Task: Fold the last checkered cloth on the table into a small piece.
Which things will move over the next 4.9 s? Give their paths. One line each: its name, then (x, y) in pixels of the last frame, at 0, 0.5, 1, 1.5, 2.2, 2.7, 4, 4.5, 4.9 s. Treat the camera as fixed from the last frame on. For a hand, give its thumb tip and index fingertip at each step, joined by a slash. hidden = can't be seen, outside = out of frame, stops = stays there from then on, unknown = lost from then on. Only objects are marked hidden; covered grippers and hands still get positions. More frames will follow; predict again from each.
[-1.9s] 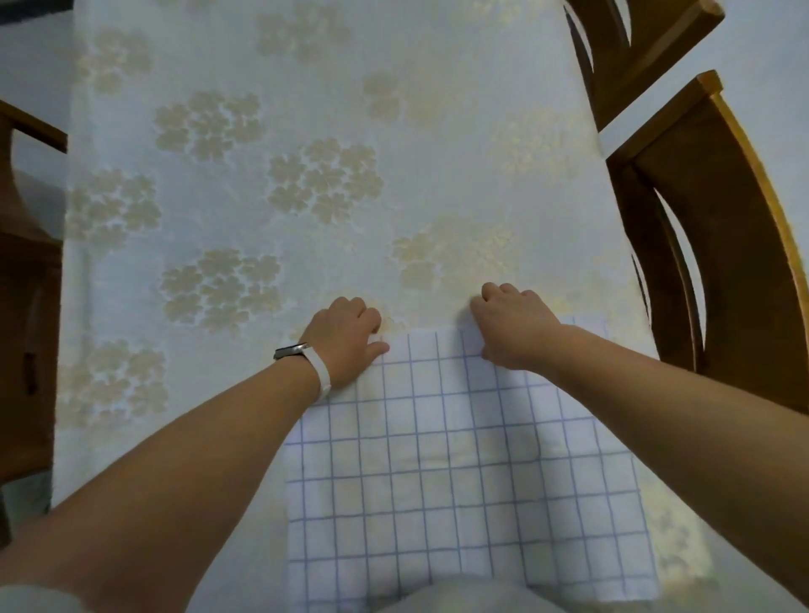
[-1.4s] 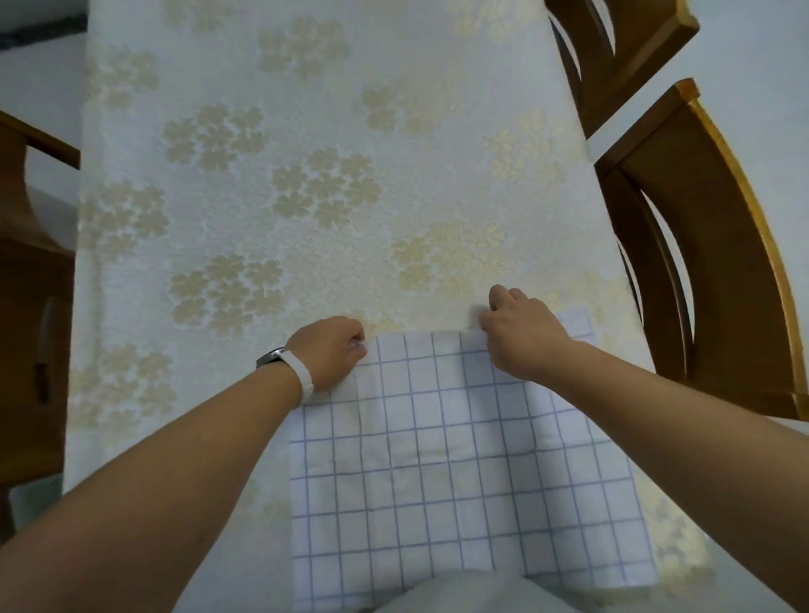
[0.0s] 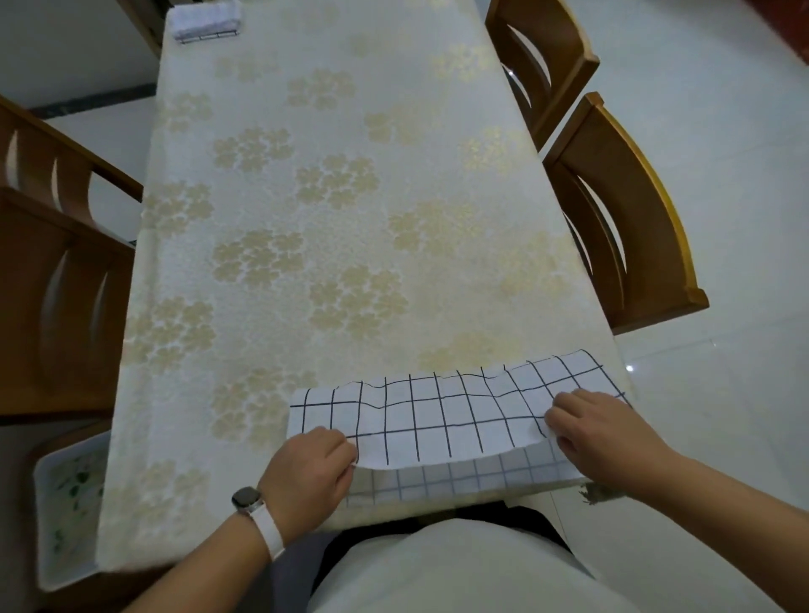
white cloth with black grid: (453, 423) (451, 434) (450, 433) (454, 438) (459, 443) (464, 439) (452, 452) (415, 447) (376, 441)
left hand: (348, 461)/(345, 466) (339, 517)/(346, 505) (371, 500)/(358, 495) (399, 382)/(396, 364) (391, 391)/(377, 396) (360, 397)/(354, 405) (324, 434)/(319, 432) (277, 451)/(264, 470) (247, 424)/(251, 433)
right hand: (571, 451)/(565, 440) (578, 499)/(555, 480) (558, 496)/(557, 488) (503, 388)/(501, 373) (518, 372)/(516, 368) (534, 360)/(532, 361) (327, 415)/(320, 407) (282, 398)/(285, 398) (292, 359)/(291, 359)

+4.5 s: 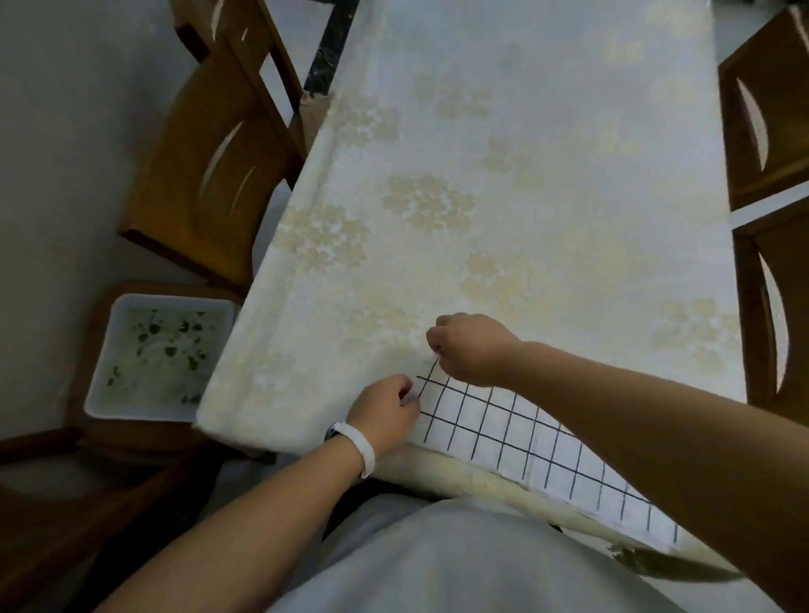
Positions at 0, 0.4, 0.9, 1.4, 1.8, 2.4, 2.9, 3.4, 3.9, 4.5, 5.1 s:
white cloth with black grid: (550, 452) (542, 435) (576, 434) (581, 439) (575, 438) (582, 445) (578, 444) (572, 454) (577, 473) (596, 466) (609, 432)
left hand: (413, 396)/(404, 408) (427, 362)/(429, 371) (571, 475)/(567, 474) (615, 508)/(614, 511) (617, 537)/(610, 529) (587, 455)/(581, 425) (560, 423)/(563, 390) (552, 395)/(553, 377) (532, 405)/(532, 394) (545, 394)/(539, 399) (548, 398)/(538, 396)
right hand: (443, 349)/(442, 351) (493, 321)/(489, 320) (627, 413)/(624, 405) (651, 443)/(654, 440) (657, 465)/(652, 456) (653, 467)/(654, 453) (637, 445)/(638, 420) (617, 439)/(633, 416) (642, 447)/(635, 440) (654, 443)/(650, 445) (646, 392)/(640, 401)

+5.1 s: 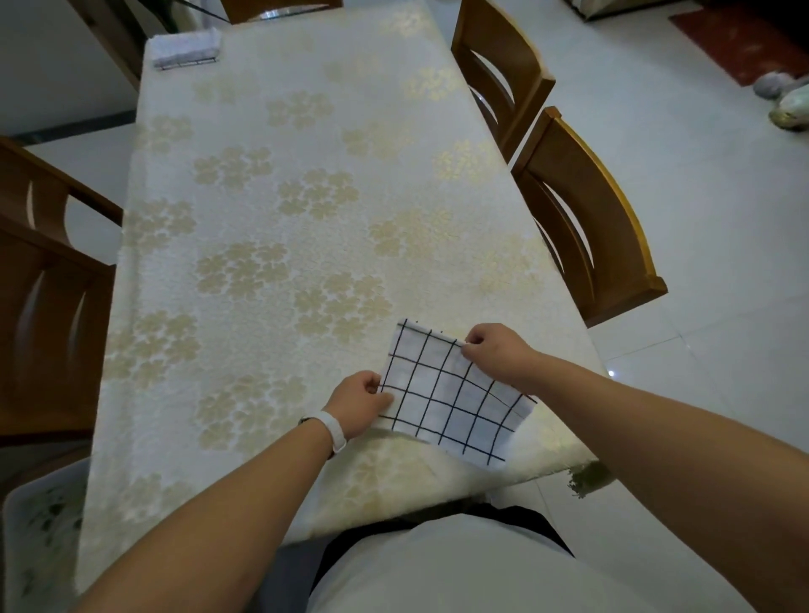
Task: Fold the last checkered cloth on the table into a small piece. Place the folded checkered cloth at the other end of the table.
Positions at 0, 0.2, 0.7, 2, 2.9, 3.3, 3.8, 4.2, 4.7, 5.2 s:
white cloth with black grid: (453, 394) (459, 398) (450, 399) (427, 391) (431, 399) (424, 391) (430, 399) (483, 396) (729, 419) outside
left hand: (392, 392)/(385, 394) (387, 376)/(388, 383) (402, 336)/(404, 351) (365, 425)/(372, 418) (420, 376)/(407, 361) (394, 371)/(390, 373) (387, 384)/(393, 376) (436, 376)/(443, 368) (671, 400)/(673, 375) outside
right hand: (463, 345)/(466, 354) (485, 355)/(487, 363) (495, 382)/(498, 383) (487, 436)/(472, 423) (461, 381)/(465, 367) (464, 383)/(470, 382) (476, 401)/(471, 396) (528, 407)/(524, 395) (795, 441)/outside outside

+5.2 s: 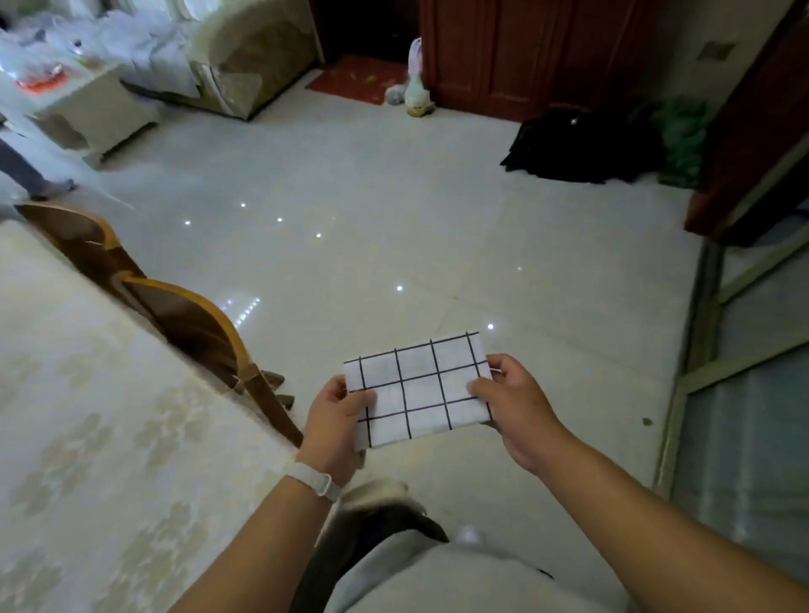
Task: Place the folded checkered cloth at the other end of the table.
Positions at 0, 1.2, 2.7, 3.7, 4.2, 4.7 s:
white cloth with black grid: (420, 389) (368, 181) (206, 112) (94, 87) (38, 92) outside
left hand: (374, 401)/(372, 382) (332, 187)/(333, 181) (188, 127)/(184, 123) (79, 97)/(71, 91) (27, 103)/(16, 95) outside
right hand: (468, 386)/(467, 365) (403, 177)/(400, 165) (228, 95)/(221, 95) (114, 77)/(109, 79) (56, 80)/(50, 81) outside

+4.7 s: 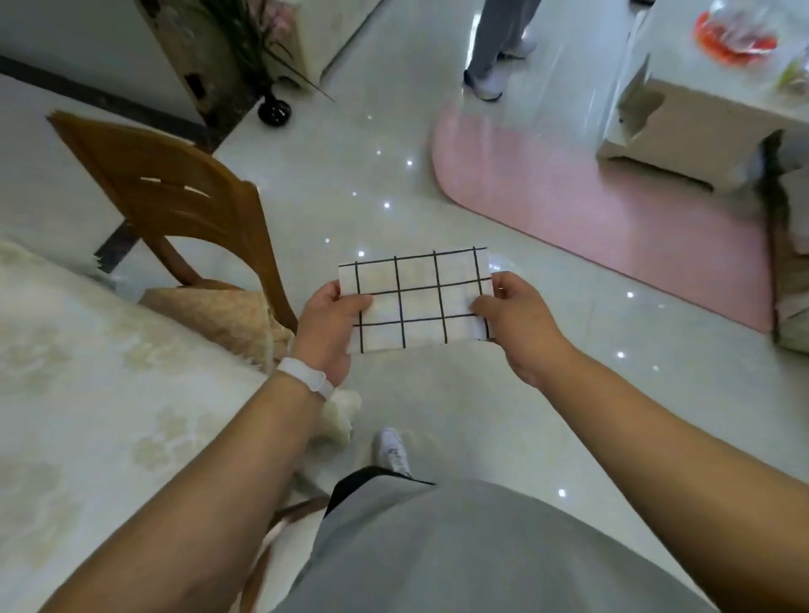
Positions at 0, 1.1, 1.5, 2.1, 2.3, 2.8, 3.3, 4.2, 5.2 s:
white cloth with black grid: (416, 301) (361, 75) (305, 31) outside outside outside outside outside outside
left hand: (371, 300)/(371, 284) (330, 80)/(325, 72) (276, 40)/(270, 30) outside outside (3, 1)/outside outside outside outside
right hand: (471, 305)/(469, 299) (400, 70)/(394, 61) (340, 22)/(335, 18) outside outside outside outside outside outside

